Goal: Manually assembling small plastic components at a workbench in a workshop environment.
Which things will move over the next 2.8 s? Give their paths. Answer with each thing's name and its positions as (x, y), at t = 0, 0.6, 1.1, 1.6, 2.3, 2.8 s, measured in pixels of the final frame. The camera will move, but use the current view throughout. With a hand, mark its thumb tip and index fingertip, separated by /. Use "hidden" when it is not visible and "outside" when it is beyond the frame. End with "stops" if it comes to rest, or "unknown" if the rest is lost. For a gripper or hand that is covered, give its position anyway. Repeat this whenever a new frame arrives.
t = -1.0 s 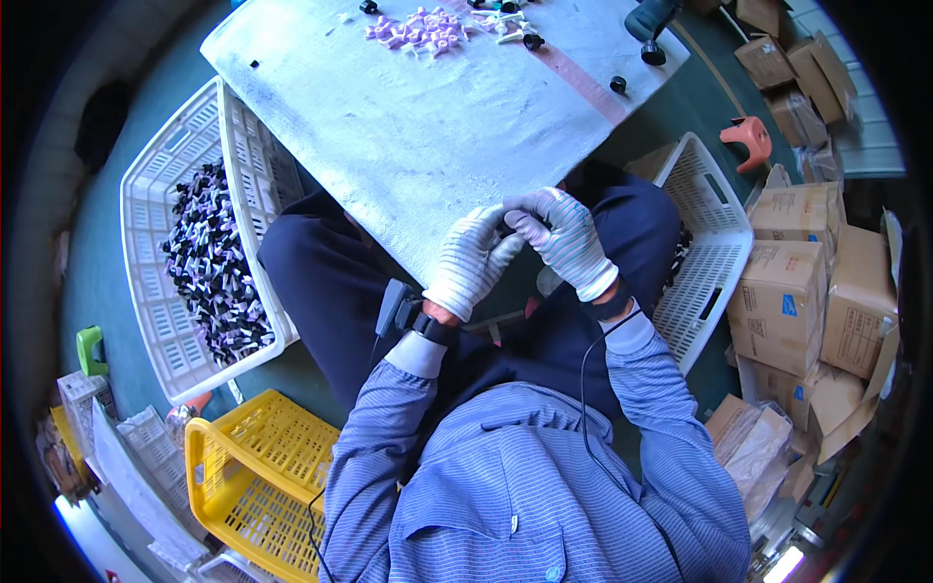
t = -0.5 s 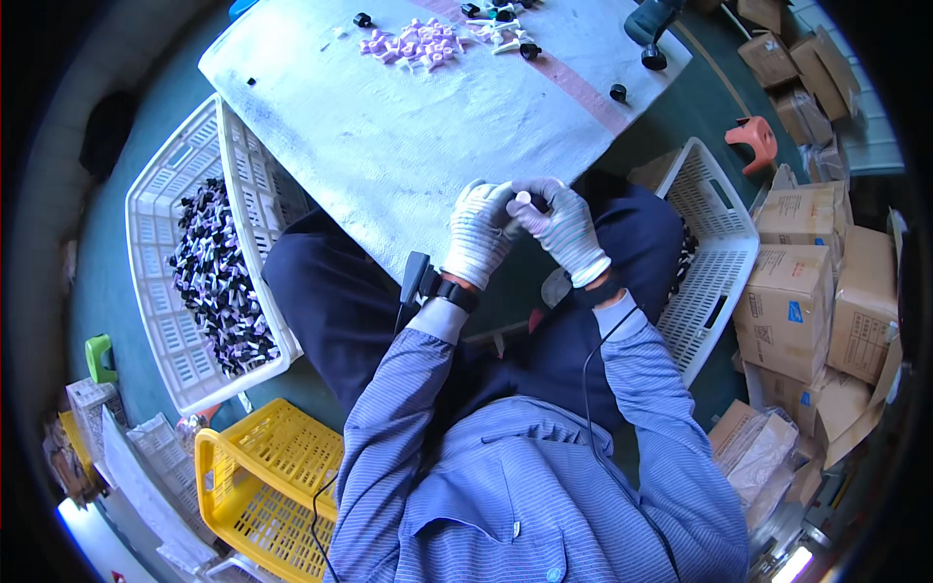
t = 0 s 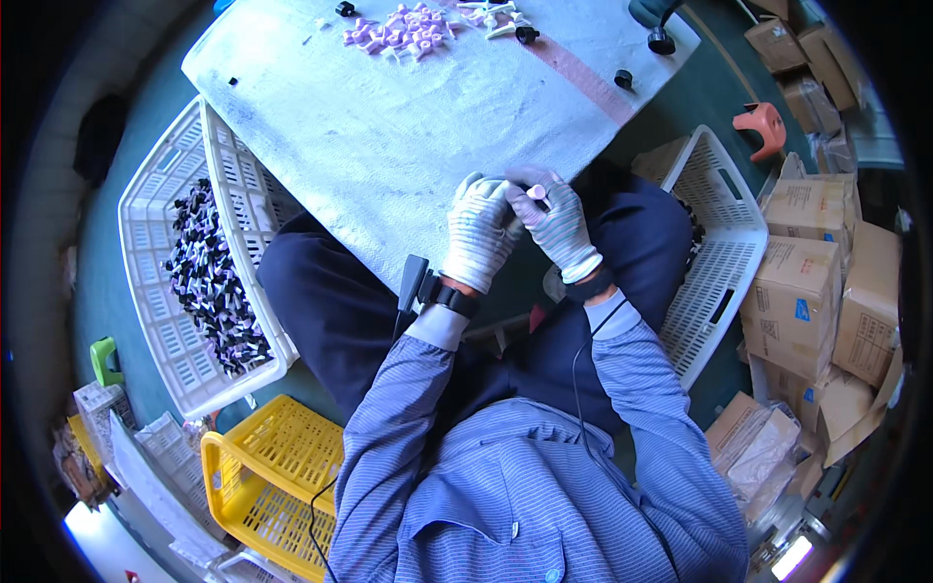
pink plastic pump nozzle with white stem: (538, 194) (529, 186) (570, 141) (559, 157) (514, 220) (521, 210)
left hand: (525, 215)/(517, 190) (487, 219)/(478, 197) (485, 219)/(480, 201) (484, 219)/(481, 203) (510, 248)/(508, 237) (501, 255)/(515, 261)
right hand: (509, 193)/(513, 180) (497, 187)/(511, 185) (536, 132)/(531, 146) (532, 150)/(533, 157) (539, 198)/(497, 207) (529, 221)/(492, 217)

